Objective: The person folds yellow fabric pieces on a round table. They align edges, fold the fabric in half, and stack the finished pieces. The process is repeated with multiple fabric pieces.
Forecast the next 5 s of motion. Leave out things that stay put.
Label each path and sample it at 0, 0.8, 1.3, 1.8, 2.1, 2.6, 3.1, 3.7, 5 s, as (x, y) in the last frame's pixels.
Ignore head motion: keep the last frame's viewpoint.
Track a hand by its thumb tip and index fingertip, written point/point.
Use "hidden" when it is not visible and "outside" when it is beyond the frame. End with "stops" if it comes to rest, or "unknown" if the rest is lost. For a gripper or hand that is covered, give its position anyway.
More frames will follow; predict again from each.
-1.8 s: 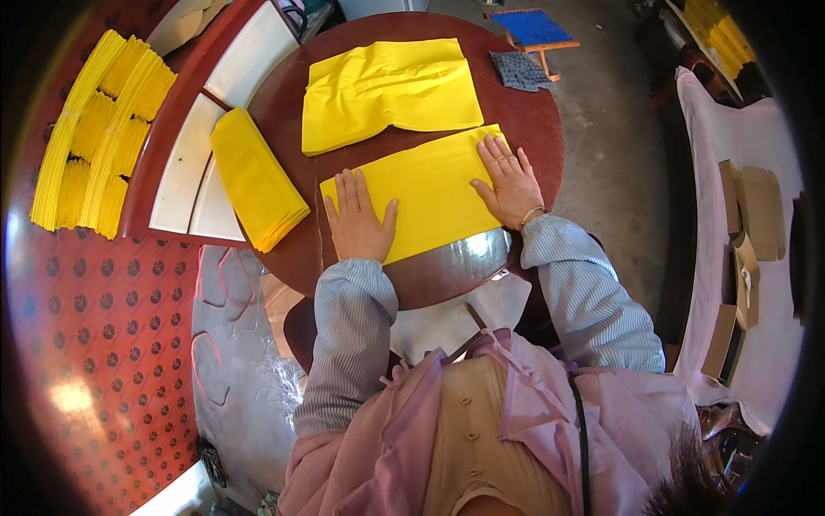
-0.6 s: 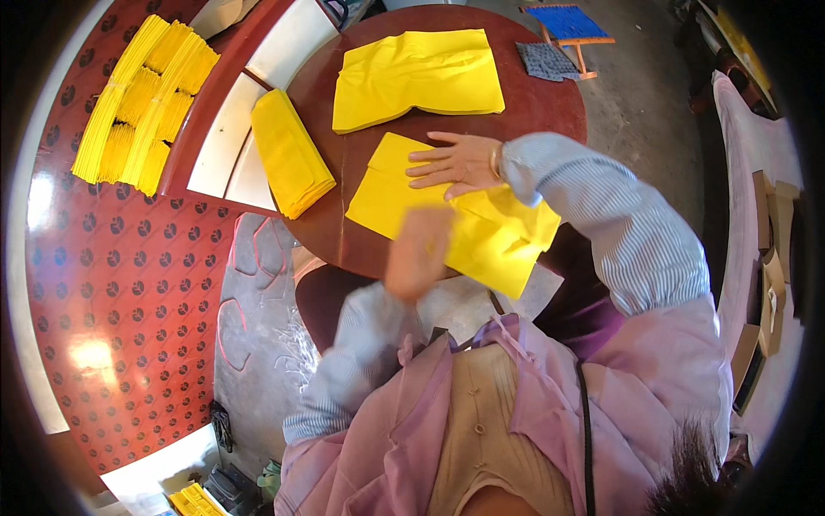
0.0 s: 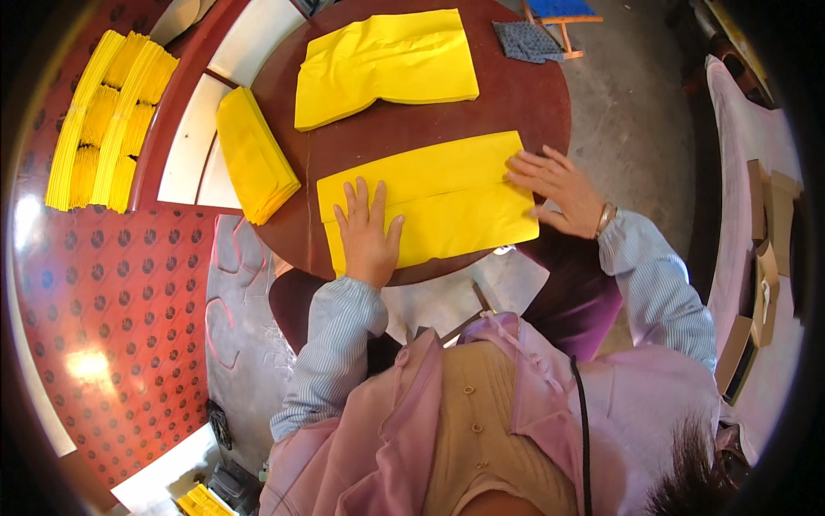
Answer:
yellow fabric piece: (429, 201) (427, 211) (421, 191) (421, 187) (419, 186) (419, 187) (419, 188) (420, 183) (421, 172)
left hand: (396, 219)/(387, 182) (350, 273)/(358, 222) (347, 238)/(304, 199) (342, 227)/(314, 209) (344, 227)/(309, 211) (338, 228)/(309, 209) (340, 226)/(338, 206) (359, 207)/(350, 185) (407, 193)/(377, 162)
right hand: (533, 212)/(509, 177) (534, 216)/(506, 204) (527, 198)/(524, 184) (530, 180)/(536, 176) (530, 177)/(541, 160) (523, 182)/(520, 174) (522, 188)/(512, 170) (517, 179)/(507, 164) (439, 184)/(435, 150)

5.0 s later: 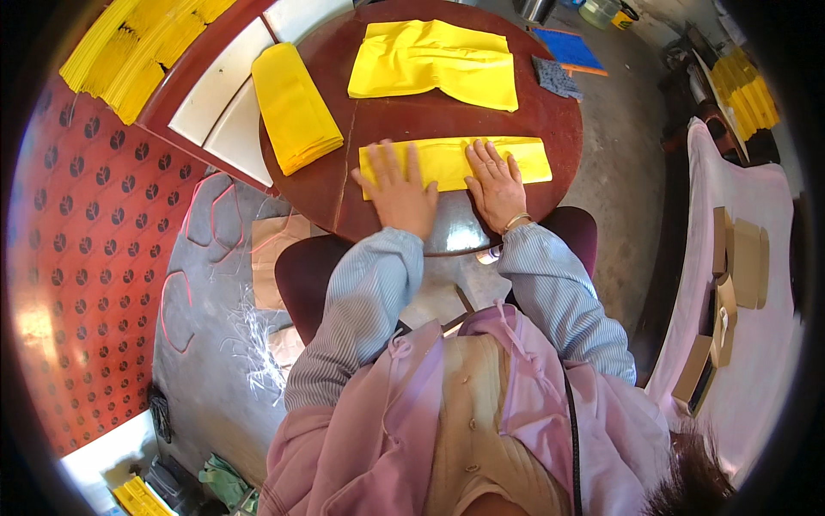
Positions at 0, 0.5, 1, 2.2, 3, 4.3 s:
yellow fabric piece: (454, 163) (450, 161) (451, 163) (451, 169) (450, 173) (449, 182)
left hand: (437, 179)/(417, 145) (412, 187)/(399, 161) (440, 180)/(419, 147) (298, 213)/(299, 184) (420, 202)/(412, 187) (400, 218)/(401, 202)
right hand: (466, 177)/(468, 146) (501, 169)/(508, 139) (503, 171)/(510, 141) (464, 194)/(460, 156) (493, 194)/(490, 181) (497, 200)/(494, 192)

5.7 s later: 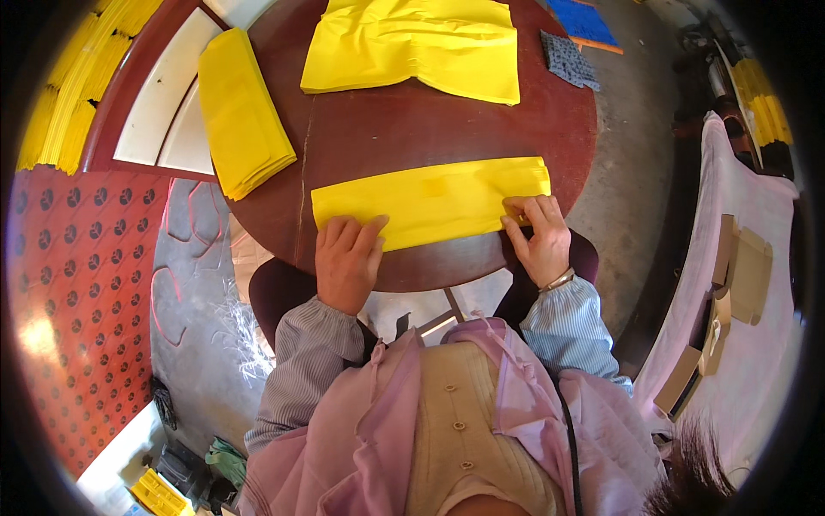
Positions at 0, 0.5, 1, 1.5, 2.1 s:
yellow fabric piece: (433, 203) (434, 202) (435, 207) (433, 212) (432, 220)
left hand: (377, 245)/(377, 234) (395, 241)/(411, 224) (385, 246)/(379, 239) (392, 256)/(406, 236) (382, 264)/(379, 257)
right hand: (509, 219)/(515, 210) (481, 224)/(470, 208) (508, 234)/(513, 226) (453, 256)/(436, 239) (462, 244)/(466, 238)

